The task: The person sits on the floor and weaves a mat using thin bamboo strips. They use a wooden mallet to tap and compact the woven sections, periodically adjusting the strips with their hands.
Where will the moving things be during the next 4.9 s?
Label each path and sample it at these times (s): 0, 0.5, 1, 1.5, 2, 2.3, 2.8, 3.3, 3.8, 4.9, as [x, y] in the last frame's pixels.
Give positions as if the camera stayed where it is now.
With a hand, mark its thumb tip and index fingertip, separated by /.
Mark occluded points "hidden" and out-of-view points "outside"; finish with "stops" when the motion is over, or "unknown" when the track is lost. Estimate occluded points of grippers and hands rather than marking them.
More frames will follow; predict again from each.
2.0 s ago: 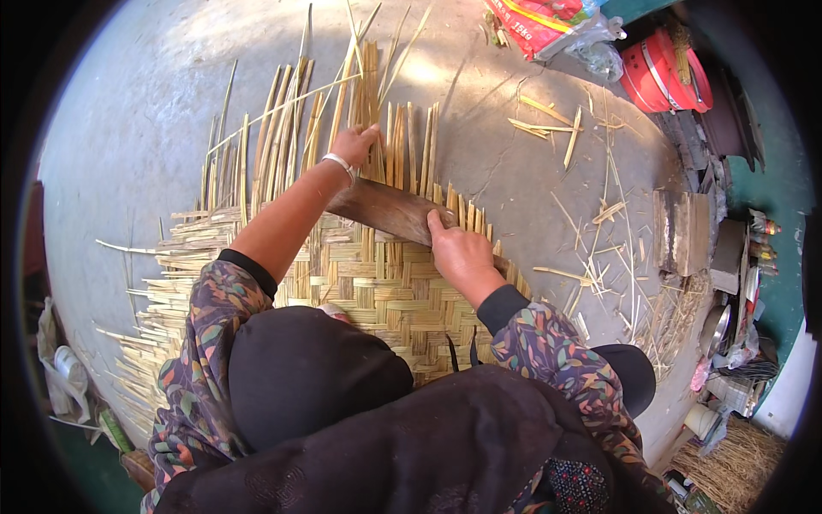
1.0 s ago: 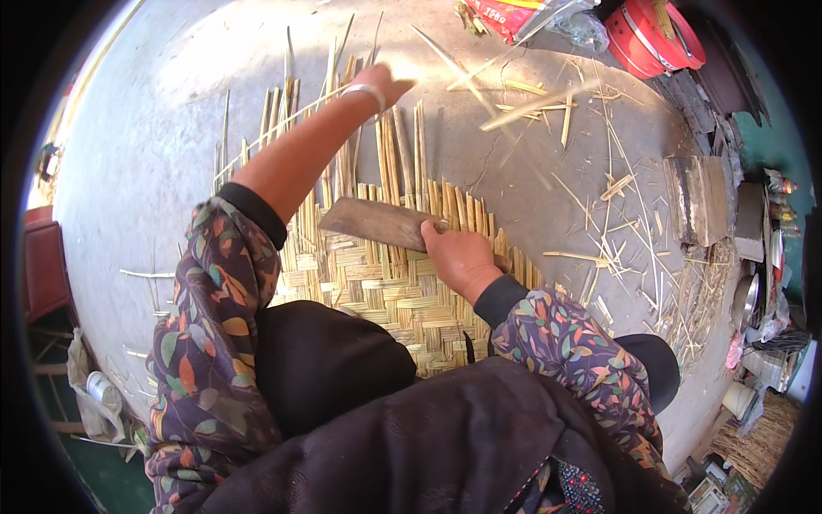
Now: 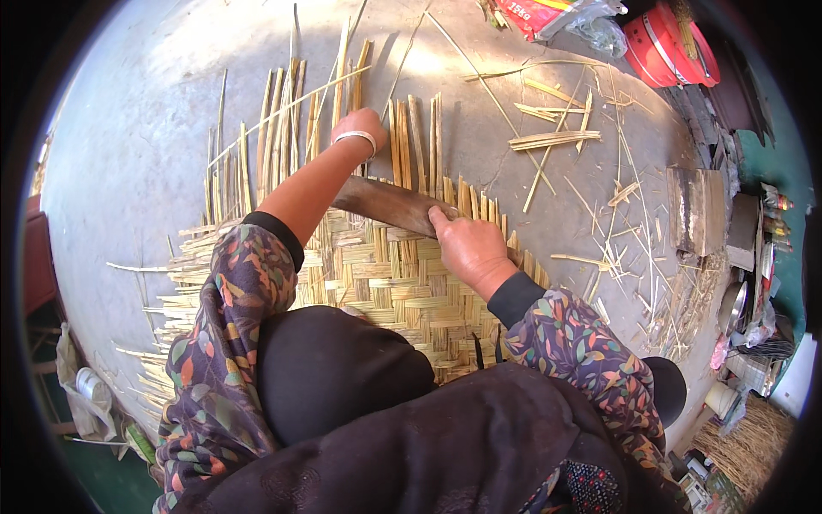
broad metal cleaver: [403, 208] [404, 205] [396, 211] [412, 230] [452, 170] [448, 177] [443, 207] [430, 195] [432, 159] [422, 201]
small bunch of short bamboo ends: [414, 118] [414, 118] [414, 118] [415, 114] [418, 125] [420, 132] [522, 68] [503, 50] stops
left hand: [380, 130]/[368, 128] [382, 135]/[378, 142] [526, 64]/[516, 39] [411, 140]/[422, 138] [408, 121]/[408, 119] [411, 135]/[406, 132] [441, 136]/[455, 119] [384, 126]/[393, 126] [386, 118]/[384, 116] [344, 127]/[332, 137]
right hand: [452, 234]/[441, 213] [442, 228]/[435, 205] [437, 236]/[435, 216] [460, 258]/[454, 241] [496, 202]/[490, 184] [485, 205]/[485, 191] [492, 234]/[487, 216] [483, 224]/[474, 206] [474, 183]/[468, 166] [479, 230]/[465, 210]

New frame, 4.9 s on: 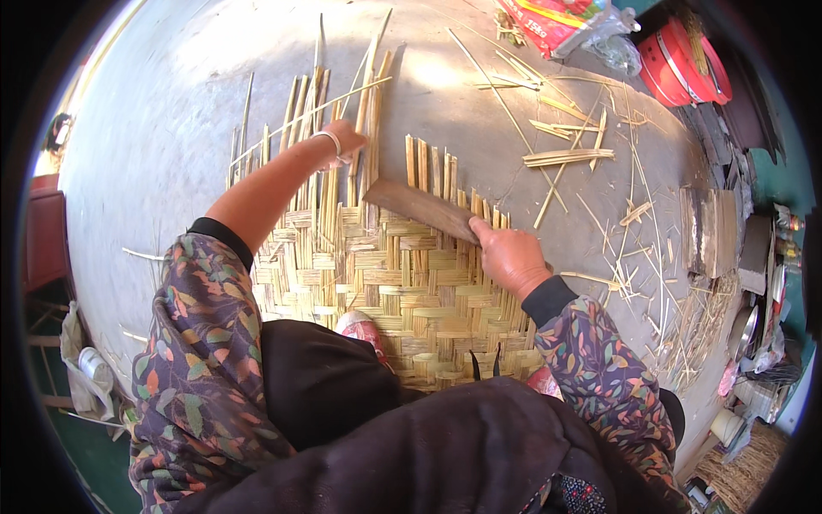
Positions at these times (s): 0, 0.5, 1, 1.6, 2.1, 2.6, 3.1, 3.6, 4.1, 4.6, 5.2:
broad metal cleaver: [437, 213] [410, 260] [410, 264] [407, 270] [407, 260] [405, 181] [401, 186] [404, 190] [395, 188] [392, 244] [371, 248]
thick bunch of bamboo strip ends: [372, 109] [376, 111] [374, 109] [366, 113] [375, 99] [376, 85] [375, 89] [372, 94] [490, 41] [467, 81] [467, 81]
left hand: [365, 138]/[353, 148] [381, 152]/[375, 153] [368, 177]/[371, 168] [364, 175]/[360, 171] [375, 148]/[370, 144] [385, 97]/[384, 106] [382, 99]/[386, 110] [376, 105]/[382, 115] [502, 57]/[486, 61] [339, 142]/[313, 141] [355, 135]/[350, 140]
right hand: [491, 244]/[478, 225] [466, 286]/[450, 263] [461, 290]/[451, 273] [461, 289]/[448, 267] [465, 278]/[447, 257] [464, 211]/[450, 187] [452, 213]/[446, 192] [449, 216]/[443, 199] [430, 206]/[432, 202] [451, 267]/[440, 255] [428, 269]/[414, 250]

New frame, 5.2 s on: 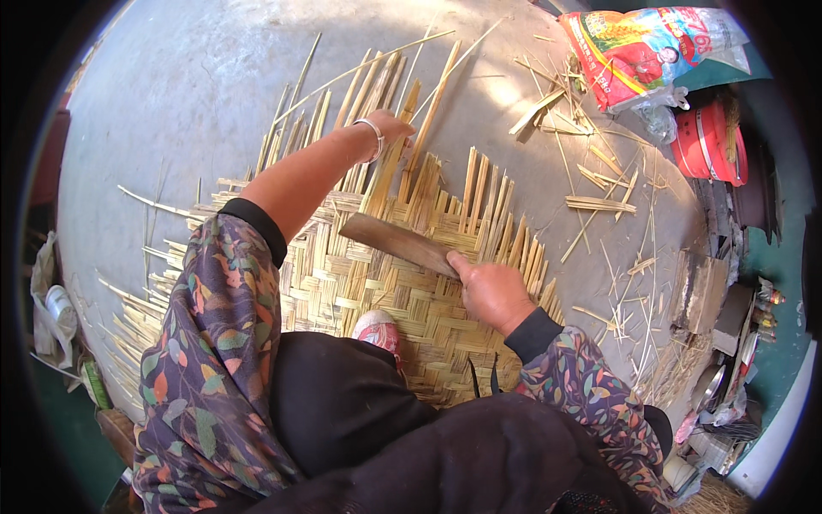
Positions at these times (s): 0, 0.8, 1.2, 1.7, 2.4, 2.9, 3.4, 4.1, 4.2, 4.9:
broad metal cleaver: [416, 248] [412, 191] [410, 188] [411, 189] [412, 215] [392, 251] [386, 239] [384, 206] [383, 208] [366, 203]
small bunch of yellow bamboo ends: [407, 107] [398, 107] [398, 103] [429, 120] [518, 42] stops
bunch of long bamboo strip ends: [379, 84] [379, 84] [379, 84] [379, 84] [379, 84] [372, 90] [383, 85] [371, 82] [365, 83] [432, 47]
left hand: [416, 128]/[406, 132] [414, 117]/[406, 123] [413, 116]/[404, 123] [438, 136]/[428, 140] [368, 124]/[357, 133] [363, 125]/[358, 124] [387, 131]/[368, 122] [379, 101]/[377, 122] [371, 103]/[372, 122] [471, 35]/[443, 56]
right hand: [470, 281]/[459, 259] [459, 218]/[456, 198] [454, 213]/[453, 194] [443, 207]/[443, 197] [470, 250]/[461, 231] [456, 280]/[442, 255] [448, 267]/[435, 245] [433, 231]/[427, 208] [427, 229]/[425, 206] [407, 222]/[410, 215]

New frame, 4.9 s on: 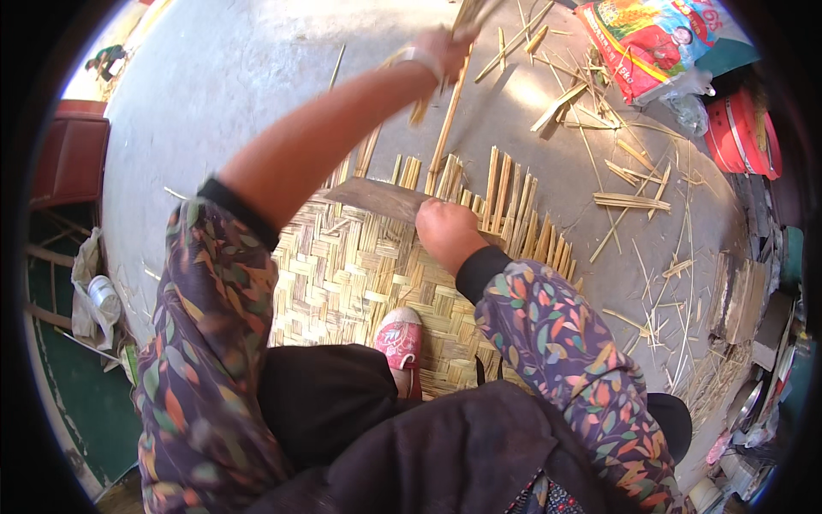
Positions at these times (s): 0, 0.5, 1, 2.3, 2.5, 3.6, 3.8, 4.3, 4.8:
broad metal cleaver: [393, 203] [410, 227] [401, 211] [387, 259] [388, 258] [392, 259] [393, 217] [391, 173] [388, 167]
bunch of long bamboo strip ends: [450, 51] [482, 20] stops
few long bamboo strip ends: hidden [384, 107] [384, 107] [372, 101] [369, 102] [375, 90] [376, 83] [375, 86] [374, 93]
left hand: [476, 36]/[455, 59] [373, 119]/[355, 128] [374, 138]/[368, 136] [362, 158]/[357, 148] [364, 160]/[359, 155] [374, 124]/[372, 123] [381, 113]/[377, 111] [383, 91]/[386, 101] [382, 91]/[386, 105]
right hand: [432, 220]/[436, 214] [466, 254]/[458, 233] [457, 234]/[444, 214] [430, 270]/[414, 248] [422, 270]/[411, 243] [447, 272]/[432, 251] [450, 240]/[433, 218] [441, 194]/[436, 177] [436, 189]/[437, 175]

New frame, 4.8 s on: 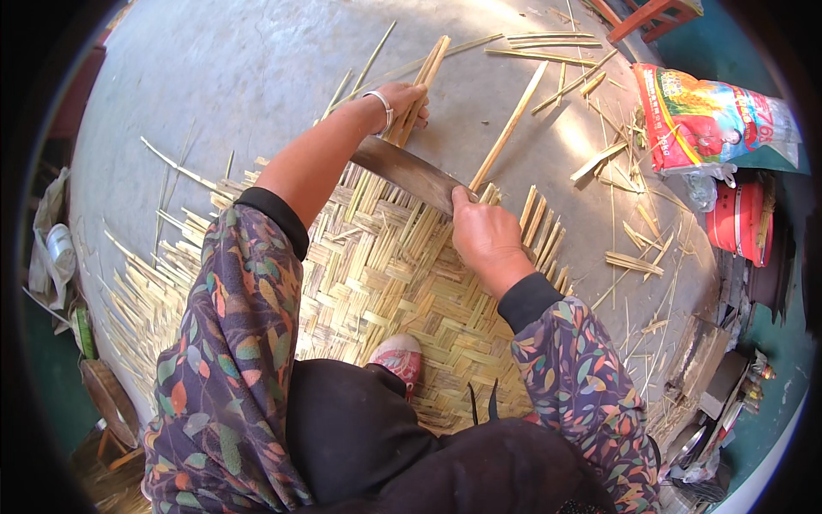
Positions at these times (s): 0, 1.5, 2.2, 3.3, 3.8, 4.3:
broad metal cleaver: [419, 177] [448, 297] [448, 303] [450, 293] [456, 288] [467, 288]
few long bamboo strip ends: [419, 87] hidden hidden hidden outside outside
left hand: [427, 86]/[425, 103] [330, 271]/[315, 272] [331, 267]/[316, 260] [340, 270]/[318, 248] [286, 315]/[268, 293] [351, 253]/[323, 214]
right hand: [468, 217]/[470, 200] [504, 323]/[492, 306] [502, 326]/[491, 308] [500, 316]/[491, 302] [508, 313]/[500, 303] [513, 321]/[503, 305]

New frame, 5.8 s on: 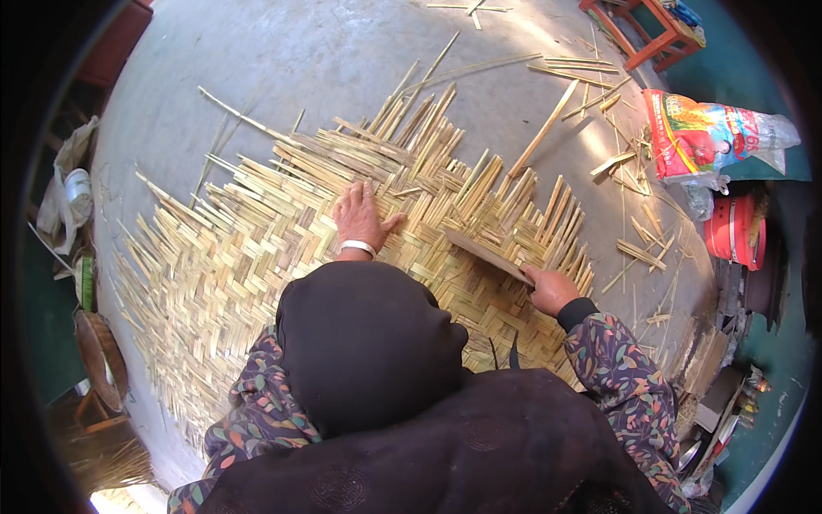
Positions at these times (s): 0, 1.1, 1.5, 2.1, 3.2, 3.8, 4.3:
broad metal cleaver: [497, 261] [493, 268] [446, 230] [346, 158] [366, 179] [371, 156] [366, 177]
left hand: [403, 216]/[366, 182] [311, 157]/[320, 138] [317, 152]/[312, 145] [321, 146]/[314, 146] [352, 126]/[340, 133] [344, 148]/[339, 149] [353, 125]/[340, 134]
right hand: [537, 291]/[525, 271] [528, 309]/[523, 272] [506, 241]/[480, 216] [391, 153]/[372, 140] [414, 170]/[389, 157] [412, 151]/[396, 137] [417, 166]/[391, 152]

